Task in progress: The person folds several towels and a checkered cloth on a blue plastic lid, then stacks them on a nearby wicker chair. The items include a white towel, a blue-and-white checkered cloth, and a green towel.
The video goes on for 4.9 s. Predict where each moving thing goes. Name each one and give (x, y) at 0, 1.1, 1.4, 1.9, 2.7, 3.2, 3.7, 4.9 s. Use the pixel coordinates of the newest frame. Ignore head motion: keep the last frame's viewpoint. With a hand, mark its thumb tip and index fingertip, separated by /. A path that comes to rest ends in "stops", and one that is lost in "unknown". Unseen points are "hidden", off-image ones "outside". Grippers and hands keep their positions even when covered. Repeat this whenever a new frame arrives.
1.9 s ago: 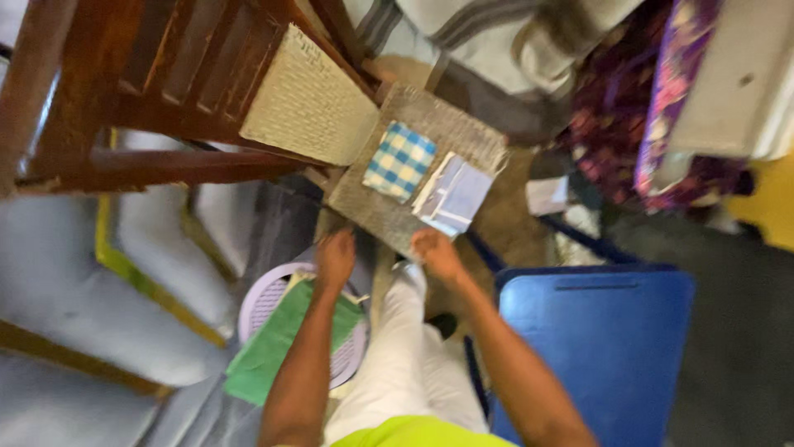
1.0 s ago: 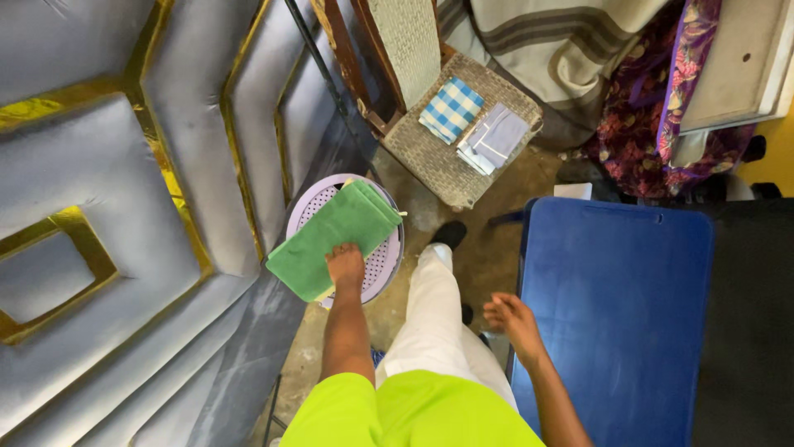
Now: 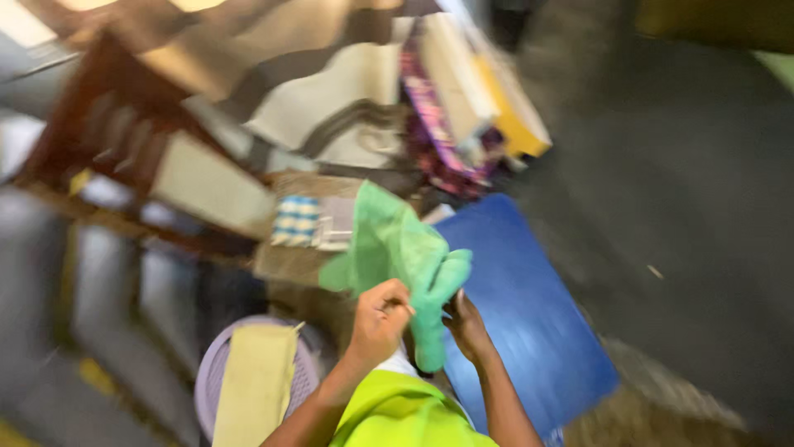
green towel: (397, 255) (668, 410) (605, 375) (610, 382) (663, 446) (575, 356) (548, 305) (596, 293)
left hand: (404, 308)/(405, 309) (551, 345)/(554, 333) (515, 347)/(516, 332) (556, 370)/(548, 366) (511, 369)/(506, 352) (455, 287)/(432, 280) (435, 267)/(425, 269) (470, 304)/(469, 303)
right hand: (460, 295)/(443, 290) outside outside (574, 439)/(568, 431) outside outside (514, 325)/(512, 324) (554, 281)/(562, 280)

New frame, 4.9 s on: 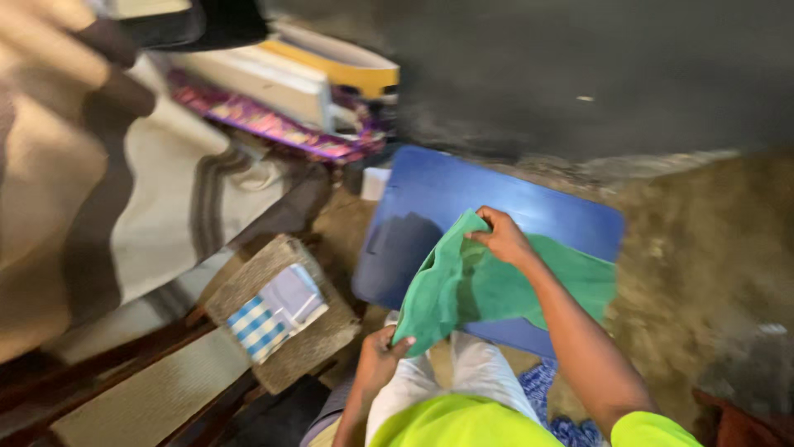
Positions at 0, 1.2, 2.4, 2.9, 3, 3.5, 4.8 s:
green towel: (484, 281) outside (441, 245) (400, 241) (400, 240) (433, 249) (501, 254)
left hand: (414, 340)/(413, 337) outside (313, 278)/(318, 262) (271, 262)/(265, 251) (269, 262)/(261, 255) (342, 289)/(336, 278) (391, 285)/(375, 275)
right hand: (470, 237)/(475, 230) outside (371, 145)/(373, 133) (324, 154)/(324, 146) (325, 158)/(325, 152) (385, 170)/(379, 162) (470, 286)/(482, 286)

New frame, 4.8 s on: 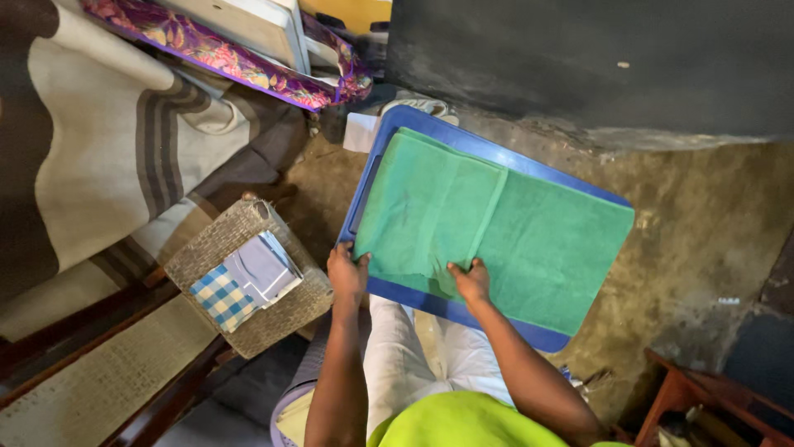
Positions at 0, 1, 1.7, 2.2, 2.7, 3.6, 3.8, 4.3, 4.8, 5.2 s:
green towel: (491, 232) (494, 231) (434, 225) (395, 223) (450, 239) (504, 236) (503, 233) (521, 239) (499, 240) (505, 242)
left hand: (367, 258)/(349, 246) (368, 261)/(358, 254) (349, 260)/(344, 246) (253, 251)/(248, 240) (347, 295)/(335, 278) (404, 275)/(383, 257) (390, 260)/(368, 250) (416, 275)/(414, 260) (353, 276)/(353, 248) (407, 311)/(406, 275)
right hand: (453, 263)/(466, 262) (428, 196)/(450, 183) (385, 133)/(393, 127) (302, 96)/(309, 92) (399, 100)/(409, 103) (500, 235)/(522, 217) (485, 248)/(506, 227) (403, 169)/(433, 156) (382, 148)/(395, 142) (440, 166)/(448, 166)

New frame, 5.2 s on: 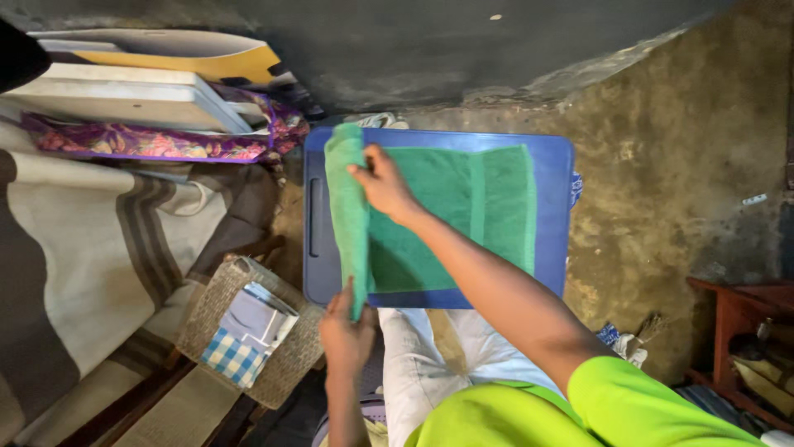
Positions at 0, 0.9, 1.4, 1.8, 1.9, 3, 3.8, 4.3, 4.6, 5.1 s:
green towel: (434, 211) (479, 217) (480, 222) (497, 236) (499, 243) (479, 225) (478, 222) (493, 223) (506, 221) (492, 228)
left hand: (367, 305)/(352, 274) (483, 269)/(478, 252) (428, 277)/(418, 273) (429, 282)/(423, 262) (425, 288)/(408, 259) (452, 204)/(445, 203) (514, 184)/(517, 176) (554, 222)/(537, 216) (557, 230)/(549, 222) (546, 234)/(539, 219)
right hand: (351, 168)/(360, 166) (540, 209)/(555, 205) (532, 268)/(539, 266) (568, 283)/(578, 262) (572, 291)/(576, 271) (544, 196)/(555, 196) (539, 185)/(547, 156) (556, 201)/(560, 201) (563, 209)/(554, 210) (540, 239)/(531, 237)

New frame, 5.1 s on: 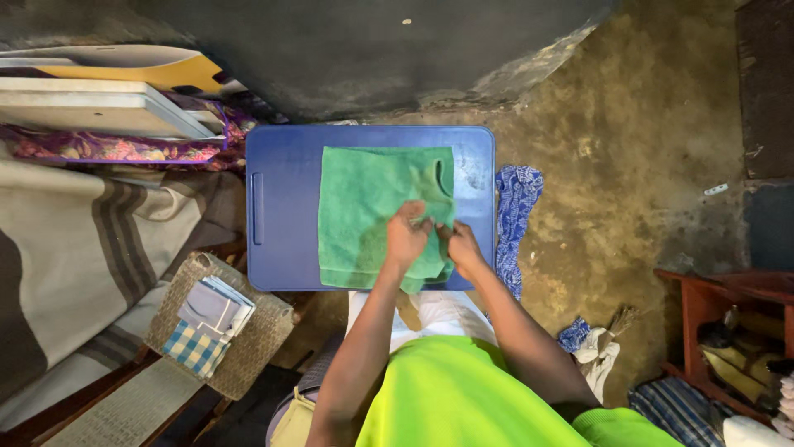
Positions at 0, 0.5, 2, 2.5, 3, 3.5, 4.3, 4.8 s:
green towel: (382, 216) (382, 224) (373, 206) (382, 209) (382, 209) (447, 181) outside (700, 206)
left hand: (431, 219)/(423, 205) (423, 262)/(432, 245) (383, 253)/(389, 244) (398, 260)/(401, 248) (375, 275)/(375, 269) (429, 298)/(439, 291) outside outside
right hand: (437, 227)/(431, 226) (446, 219)/(437, 224) (431, 221)/(429, 218) (432, 223)/(434, 222) (419, 231)/(420, 209) (598, 59)/(595, 50) outside outside

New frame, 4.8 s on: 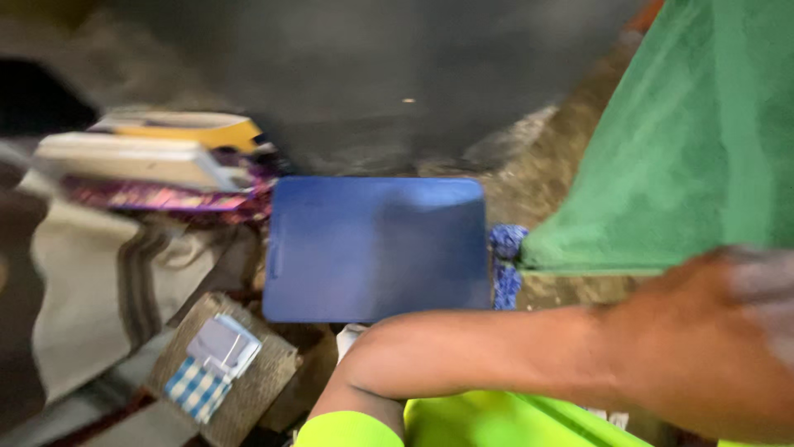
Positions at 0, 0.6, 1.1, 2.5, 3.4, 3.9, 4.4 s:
green towel: (689, 161) (257, 239) (256, 276) (370, 252) (462, 275) (434, 273) (422, 273)
left hand: (793, 379)/(765, 364) (128, 324)/(113, 322) (74, 391)/(66, 392) (424, 318)/(434, 305) (551, 324)/(552, 305) (360, 308)/(339, 313) (365, 324)/(363, 323)
right hand: (517, 77)/(504, 67) (217, 110)/(197, 110) (140, 195)/(133, 195) (435, 188)/(433, 175) (583, 226)/(593, 217) (436, 249)/(444, 228) (375, 235)/(372, 222)

